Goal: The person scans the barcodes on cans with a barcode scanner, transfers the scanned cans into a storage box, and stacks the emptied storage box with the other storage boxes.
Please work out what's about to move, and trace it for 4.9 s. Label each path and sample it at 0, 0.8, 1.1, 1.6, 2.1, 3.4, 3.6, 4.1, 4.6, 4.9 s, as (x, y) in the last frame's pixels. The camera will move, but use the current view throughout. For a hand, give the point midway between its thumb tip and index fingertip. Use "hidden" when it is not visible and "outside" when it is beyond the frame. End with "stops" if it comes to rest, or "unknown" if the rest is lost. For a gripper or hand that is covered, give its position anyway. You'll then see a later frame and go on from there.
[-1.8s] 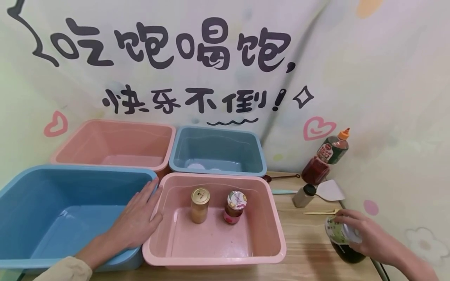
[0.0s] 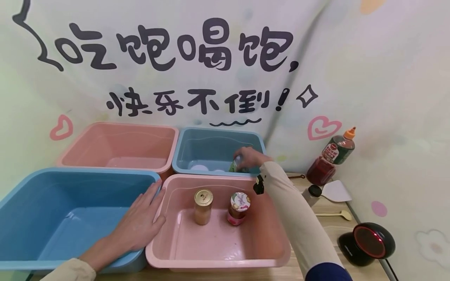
green-label can with white lid: (237, 165) (240, 166) (240, 167) (241, 168) (244, 171) stops
right hand: (234, 164) (237, 168) (237, 169) (236, 170) (233, 163) (238, 205) (234, 209) (234, 212) (235, 211) (240, 203)

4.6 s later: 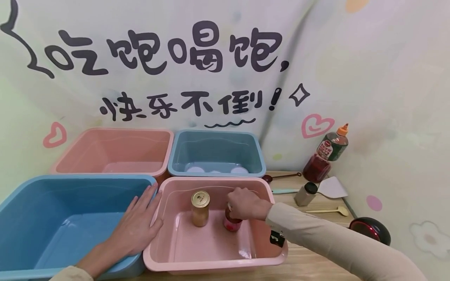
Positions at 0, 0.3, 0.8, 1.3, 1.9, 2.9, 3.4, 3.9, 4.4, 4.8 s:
pink-label jar with patterned lid: (233, 216) (236, 211) (267, 193) (311, 194) (349, 220) (362, 233) (332, 186) (235, 149) (176, 142) (151, 147)
right hand: (231, 211) (236, 204) (268, 183) (314, 184) (353, 211) (368, 226) (338, 179) (235, 138) (173, 131) (147, 138)

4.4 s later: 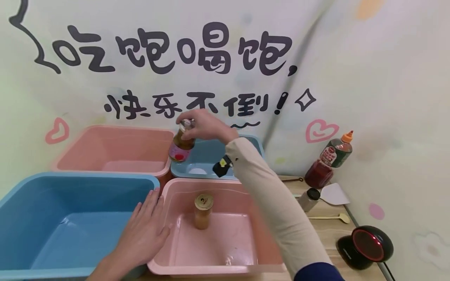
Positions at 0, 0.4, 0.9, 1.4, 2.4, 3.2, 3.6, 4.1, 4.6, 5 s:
pink-label jar with patterned lid: (182, 143) (156, 147) (155, 157) (154, 163) (156, 167) stops
clear can with gold lid: (203, 211) (203, 211) (203, 211) (203, 211) (203, 211) (203, 211) (203, 211) (203, 213) (204, 214) (218, 200)
right hand: (179, 131) (152, 137) (148, 155) (147, 164) (145, 157) (189, 171) (198, 199) (194, 209) (202, 208) (220, 193)

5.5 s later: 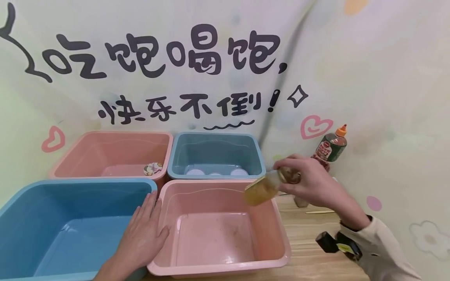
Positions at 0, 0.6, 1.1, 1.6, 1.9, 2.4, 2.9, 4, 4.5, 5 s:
clear can with gold lid: (269, 186) (333, 202) (357, 228) (355, 229) (331, 202) (257, 160) (181, 148) (145, 154) (130, 163) (131, 165)
right hand: (274, 180) (339, 198) (366, 224) (363, 222) (337, 195) (263, 153) (184, 142) (143, 146) (127, 156) (125, 163)

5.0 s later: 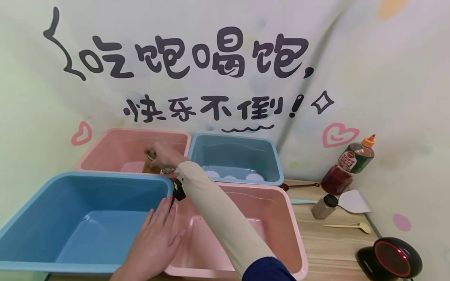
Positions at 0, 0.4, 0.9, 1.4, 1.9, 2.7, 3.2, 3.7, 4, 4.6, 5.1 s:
clear can with gold lid: (151, 162) (151, 164) (149, 164) (145, 162) (143, 163) (142, 163) (143, 164) (141, 165) (142, 166) (145, 168) (145, 168)
right hand: (146, 160) (145, 166) (142, 167) (139, 166) (136, 165) (135, 165) (137, 166) (136, 168) (135, 162) (141, 142) (201, 140)

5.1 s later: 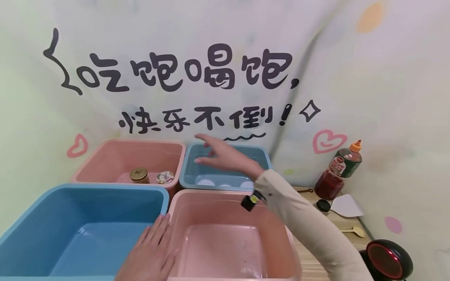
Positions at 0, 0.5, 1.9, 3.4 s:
pink plastic storage box: (229, 238) (229, 238) (229, 238) (243, 241)
left hand: (176, 238) (177, 239) (177, 239) (190, 229)
right hand: (193, 148) (266, 184) (280, 221) (296, 225)

